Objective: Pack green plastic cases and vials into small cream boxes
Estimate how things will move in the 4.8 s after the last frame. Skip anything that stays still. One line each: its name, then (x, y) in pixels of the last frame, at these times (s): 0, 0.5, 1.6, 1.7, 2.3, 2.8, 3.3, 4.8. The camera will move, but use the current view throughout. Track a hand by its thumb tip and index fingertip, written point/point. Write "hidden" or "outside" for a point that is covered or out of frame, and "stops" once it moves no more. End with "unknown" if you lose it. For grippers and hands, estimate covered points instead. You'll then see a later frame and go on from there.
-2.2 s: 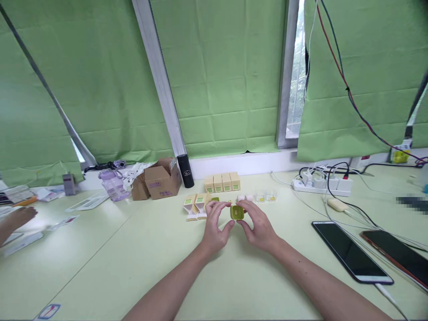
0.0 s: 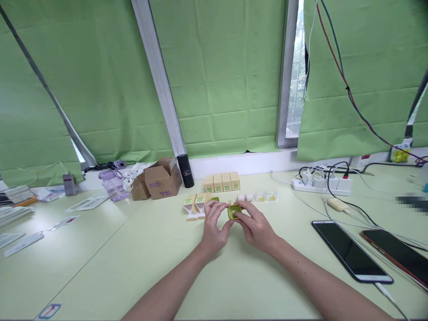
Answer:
green plastic case cap: (235, 212) (234, 211) (236, 214) (235, 214) (233, 213) (226, 208) stops
left hand: (232, 218)/(232, 207) (232, 216)/(230, 206) (234, 220)/(232, 205) (235, 221)/(234, 206) (232, 222)/(232, 208) (229, 215)/(222, 201) stops
right hand: (241, 219)/(233, 216) (243, 218)/(236, 209) (239, 206)/(238, 216) (238, 207)/(238, 216) (240, 210)/(241, 210) (255, 203)/(249, 194) (254, 199)/(249, 197) (241, 210)/(243, 201)

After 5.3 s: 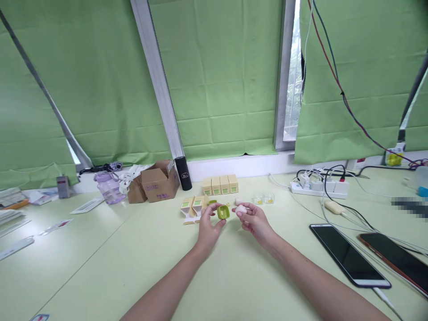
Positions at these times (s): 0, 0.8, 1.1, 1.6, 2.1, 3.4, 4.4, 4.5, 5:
small white insert: (241, 210) (235, 212) (235, 213) (235, 215) (235, 215) (231, 217) stops
left hand: (224, 220)/(222, 206) (226, 221)/(226, 207) (228, 223)/(229, 206) (231, 223)/(231, 207) (233, 224)/(231, 208) (227, 212)/(232, 206) (230, 214)/(231, 203) stops
right hand: (236, 213)/(239, 207) (233, 212)/(235, 212) (233, 212)/(234, 213) (233, 212)/(232, 215) (233, 211)/(230, 214) (235, 222)/(228, 208) stops

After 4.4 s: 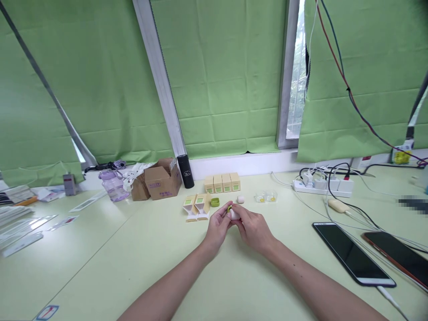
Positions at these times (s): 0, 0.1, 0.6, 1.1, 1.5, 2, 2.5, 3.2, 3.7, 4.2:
right hand: (238, 217)/(230, 207) (238, 218)/(230, 207) (237, 218)/(230, 206) (239, 218)/(230, 209) (238, 218)/(231, 210) (238, 220)/(232, 205) (236, 216)/(237, 201) (237, 205)/(237, 208) (240, 203)/(235, 214) (261, 196)/(260, 195)

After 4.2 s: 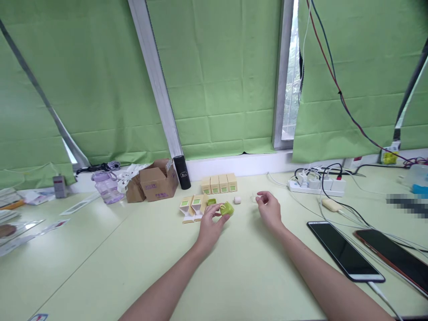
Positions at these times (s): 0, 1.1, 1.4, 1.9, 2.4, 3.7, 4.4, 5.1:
green plastic case cap: (227, 210) (223, 206) (219, 203) (218, 204) (216, 202) (220, 204) (225, 208) (226, 209)
clear square vial: hidden (270, 194) (241, 207) (230, 225) (238, 207) (229, 217) stops
left hand: (229, 213)/(225, 206) (223, 205)/(224, 209) (218, 203)/(219, 206) (218, 203)/(219, 204) (214, 202)/(216, 205) (219, 205)/(220, 204) (223, 207)/(224, 206) (225, 210)/(226, 207)
right hand: (258, 197)/(257, 195) (271, 197)/(270, 195) (242, 211)/(245, 200) (235, 230)/(233, 217) (246, 201)/(236, 204) (233, 217)/(232, 212) (236, 212)/(231, 211) (233, 220)/(230, 212)

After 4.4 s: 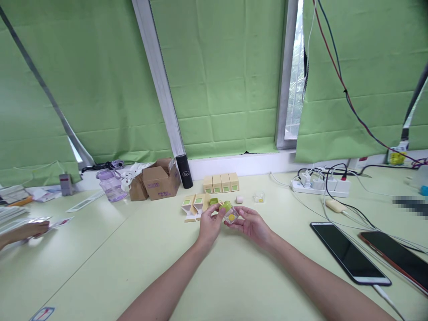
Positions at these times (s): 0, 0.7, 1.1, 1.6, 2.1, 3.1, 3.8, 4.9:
green plastic case cap: (227, 207) (228, 209) (229, 210) (230, 211) (230, 211) (233, 207) (236, 204) (230, 211)
clear square vial: (231, 216) (232, 218) (230, 220) (230, 219) (230, 219) (233, 214) (239, 208) (232, 215)
left hand: (225, 207)/(226, 205) (227, 209)/(228, 207) (228, 211)/(229, 208) (228, 210)/(228, 206) (227, 209)/(227, 206) (230, 214)/(225, 201) (226, 212)/(226, 208) (233, 219)/(227, 202)
right hand: (239, 211)/(233, 211) (235, 219)/(232, 211) (232, 222)/(231, 210) (232, 222)/(233, 207) (232, 221)/(233, 206) (239, 210)/(236, 200) (243, 206)/(243, 200) (234, 218)/(240, 198)

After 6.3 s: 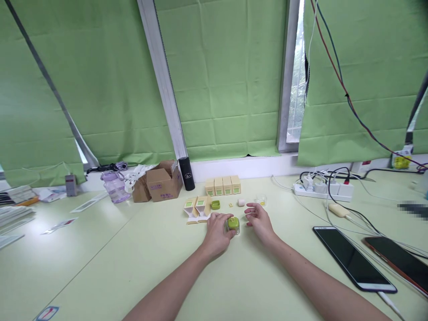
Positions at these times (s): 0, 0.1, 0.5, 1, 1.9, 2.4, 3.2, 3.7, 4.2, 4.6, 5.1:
small cream box with green label: (190, 208) (190, 208) (190, 208) (190, 210) (228, 198) (240, 208) (236, 217) (233, 208) (231, 194) (231, 202) (234, 205)
left hand: (235, 232)/(234, 217) (234, 234)/(234, 216) (197, 200)/(195, 194) (186, 205)/(185, 211) (217, 205)/(218, 209) (226, 214)/(222, 197) (226, 220)/(228, 211) (229, 216)/(228, 197) (225, 199)/(218, 185) (226, 202)/(222, 195) (228, 205)/(223, 200)
right hand: (247, 217)/(247, 206) (247, 217)/(247, 206) (248, 215)/(248, 206) (247, 214)/(248, 206) (234, 214)/(234, 204) (239, 217)/(238, 203) (249, 212)/(248, 198) (249, 210)/(248, 198) (247, 211)/(247, 197) (244, 214)/(242, 200) (244, 213)/(237, 204)

